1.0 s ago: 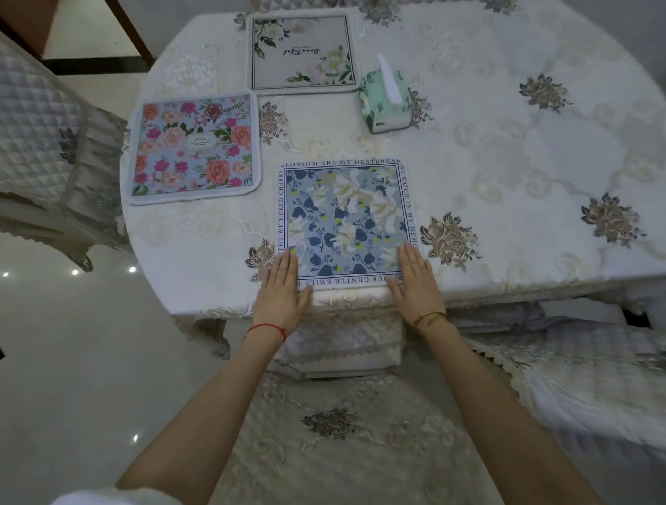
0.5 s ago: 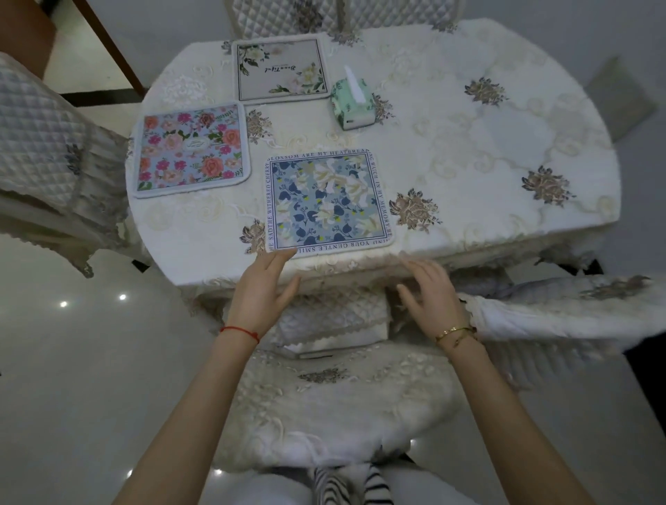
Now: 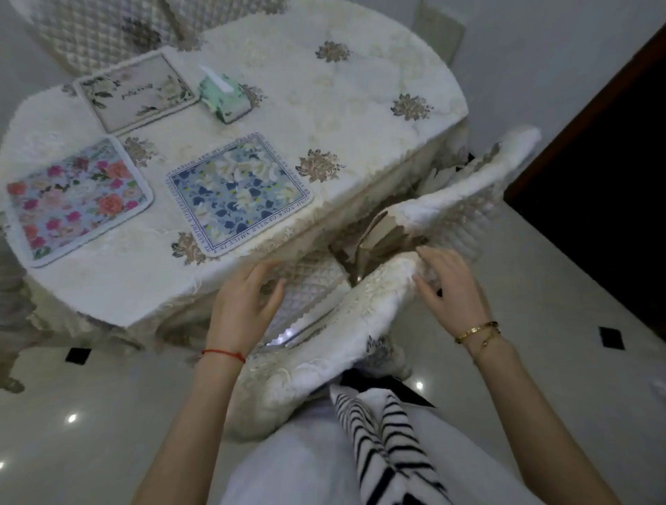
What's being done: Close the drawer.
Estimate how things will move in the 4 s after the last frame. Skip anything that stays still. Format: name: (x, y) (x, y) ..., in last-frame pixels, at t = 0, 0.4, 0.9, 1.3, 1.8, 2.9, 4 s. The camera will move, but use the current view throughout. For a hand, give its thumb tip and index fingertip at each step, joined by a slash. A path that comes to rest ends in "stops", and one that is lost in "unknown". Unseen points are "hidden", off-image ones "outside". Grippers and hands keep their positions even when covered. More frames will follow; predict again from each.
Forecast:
left hand: (281, 282)/(278, 265) (316, 358)/(324, 337) outside outside outside outside outside
right hand: (415, 276)/(419, 254) (455, 456)/(470, 430) outside outside outside outside outside

